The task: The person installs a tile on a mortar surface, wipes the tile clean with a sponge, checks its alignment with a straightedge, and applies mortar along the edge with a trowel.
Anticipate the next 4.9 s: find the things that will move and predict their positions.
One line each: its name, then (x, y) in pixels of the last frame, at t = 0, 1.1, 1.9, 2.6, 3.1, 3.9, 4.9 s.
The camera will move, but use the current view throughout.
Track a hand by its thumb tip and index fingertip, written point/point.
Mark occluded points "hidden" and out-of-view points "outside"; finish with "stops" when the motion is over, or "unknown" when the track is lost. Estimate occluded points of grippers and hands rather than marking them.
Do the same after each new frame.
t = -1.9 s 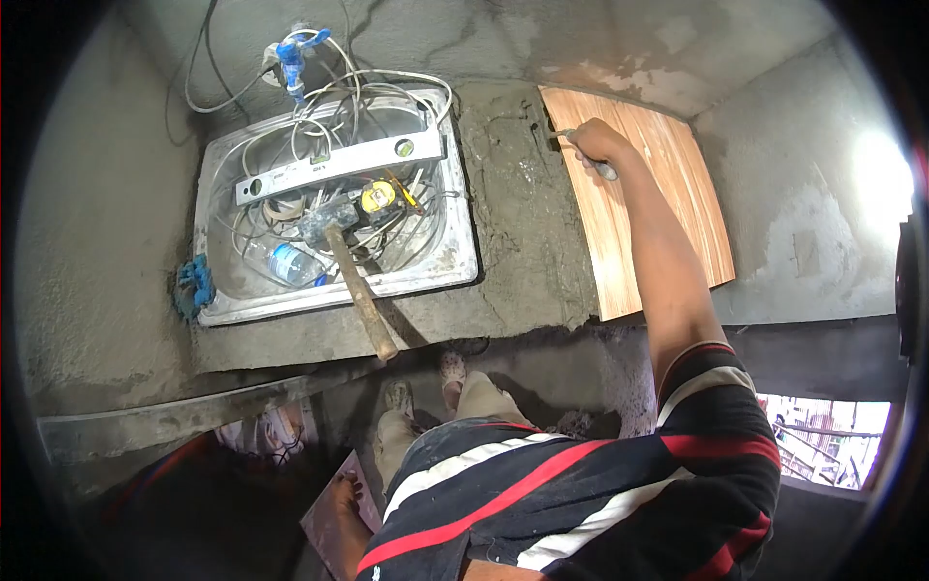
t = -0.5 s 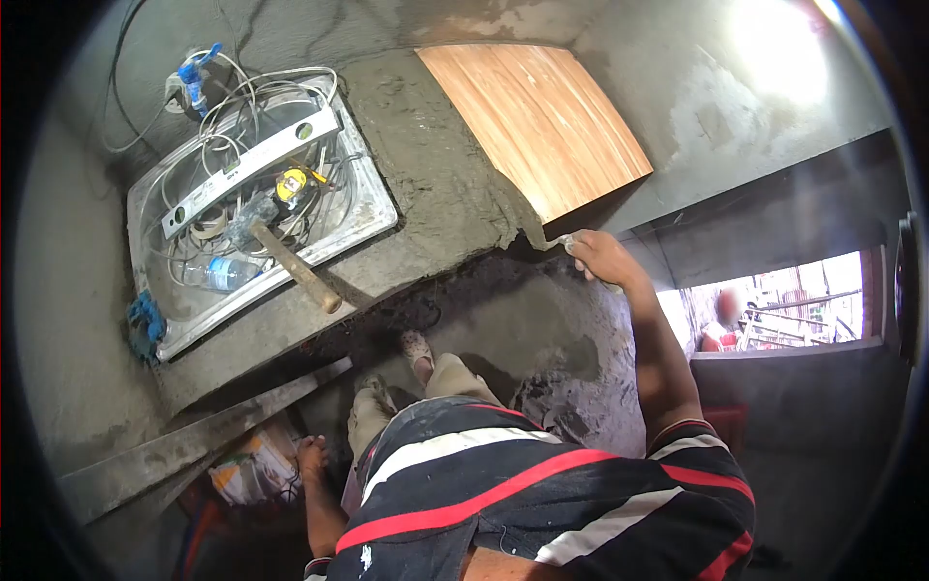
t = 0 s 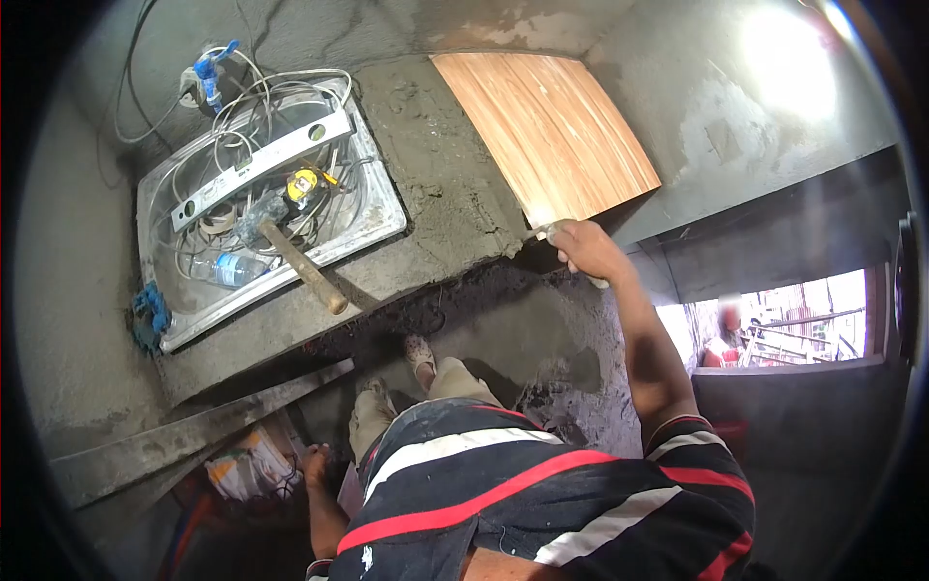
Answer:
pointed masonry trowel: (523, 240) (479, 178) (488, 199) (454, 259) (487, 333) (553, 400) (543, 420)
white spirit level: (263, 167) (263, 167) (263, 167) (263, 167) (263, 167) (263, 167) (285, 152)
left hand: (323, 442)/(323, 446) (330, 441)/(324, 440) (321, 432)/(321, 438) (315, 438)/(307, 434) (330, 431)/(320, 427) (241, 209)/(217, 178) (231, 191)/(236, 164)
right hand: (556, 237)/(559, 250) (506, 172)/(514, 187) (502, 260)/(497, 259) (463, 308)/(471, 301) (503, 371)/(512, 367) (556, 425)/(557, 431) (544, 446)/(547, 452)

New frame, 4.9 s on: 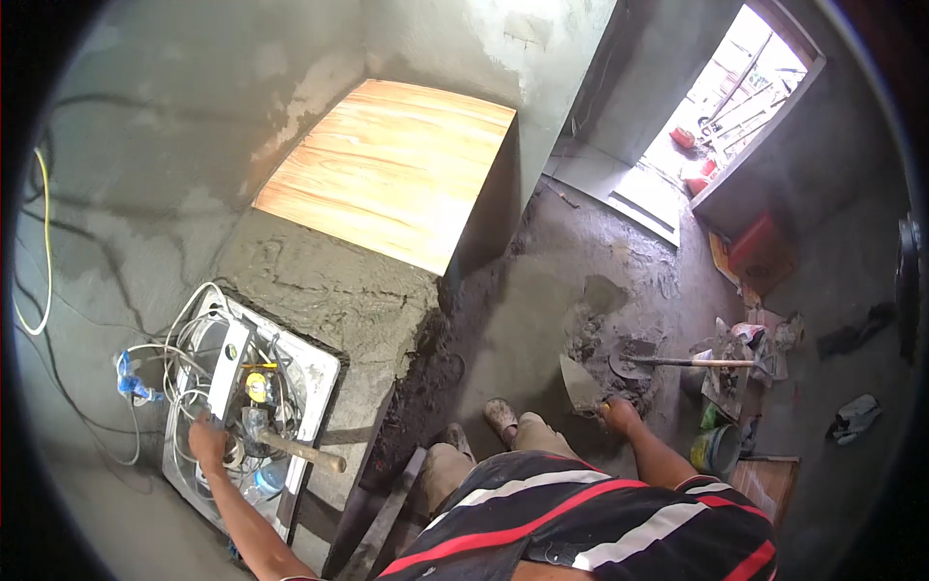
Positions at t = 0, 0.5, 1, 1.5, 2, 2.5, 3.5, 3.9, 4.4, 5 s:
pointed masonry trowel: (584, 388) (589, 372) (640, 377) (626, 418) (608, 460) (613, 477) (673, 518) (675, 557) (713, 529) hidden
white spirit level: (226, 375) (200, 330) (430, 130) (469, 106) (410, 117) (425, 115) hidden hidden hidden (410, 136)
left hand: (219, 434)/(206, 413) (205, 398)/(186, 366) (454, 170)/(429, 137) (463, 132)/(455, 107) (430, 134)/(419, 116) (442, 137)/(434, 119) (657, 361)/(648, 355) (652, 428)/(656, 403) (664, 419)/(654, 405) (653, 457)/(633, 456)
right hand: (600, 407)/(609, 408) (608, 387)/(612, 388) (652, 403)/(651, 405) (623, 496)/(627, 497) (615, 477)/(616, 483) (614, 491)/(612, 501) (668, 534)/(660, 541) (665, 570)/(657, 575) (711, 538)/(701, 543) (716, 505)/(716, 511)

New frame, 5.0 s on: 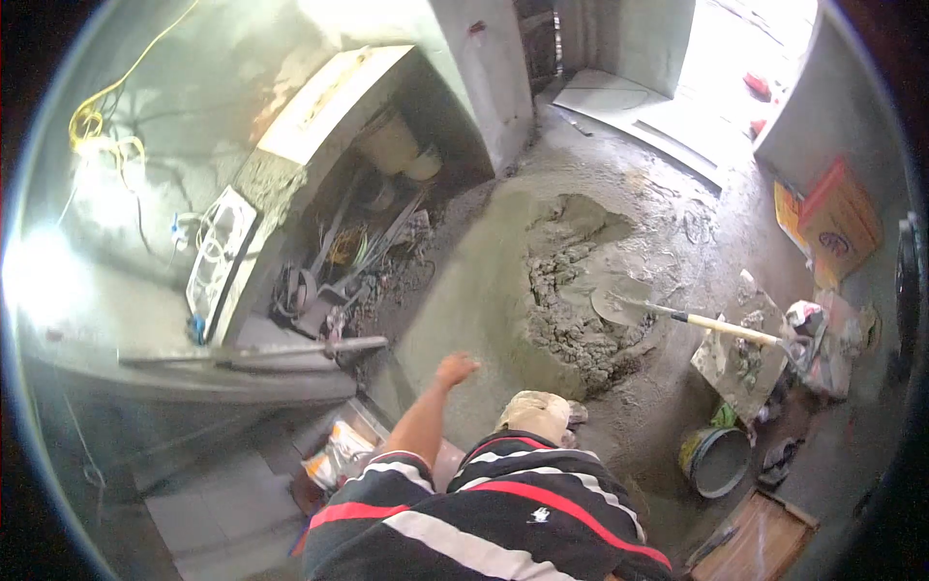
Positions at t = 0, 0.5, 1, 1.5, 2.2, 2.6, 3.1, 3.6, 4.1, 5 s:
pointed masonry trowel: hidden hidden (591, 424) (475, 363) (554, 473) (580, 538) outside outside outside (795, 513)
left hand: (480, 367)/(467, 359) (421, 497)/(413, 500) (244, 395)/(248, 391) (250, 314)/(258, 314) (351, 375)/(348, 379) (498, 371)/(495, 361) (609, 421)/(609, 417) (711, 450)/(714, 450) (725, 460)/(718, 448) (698, 522)/(686, 518)
right hand: (624, 522)/(625, 531) (647, 476)/(649, 477) (592, 447)/(599, 443) (479, 388)/(488, 396) (539, 496)/(543, 504) (570, 550)/(562, 558) outside outside outside (788, 535)/(787, 536)

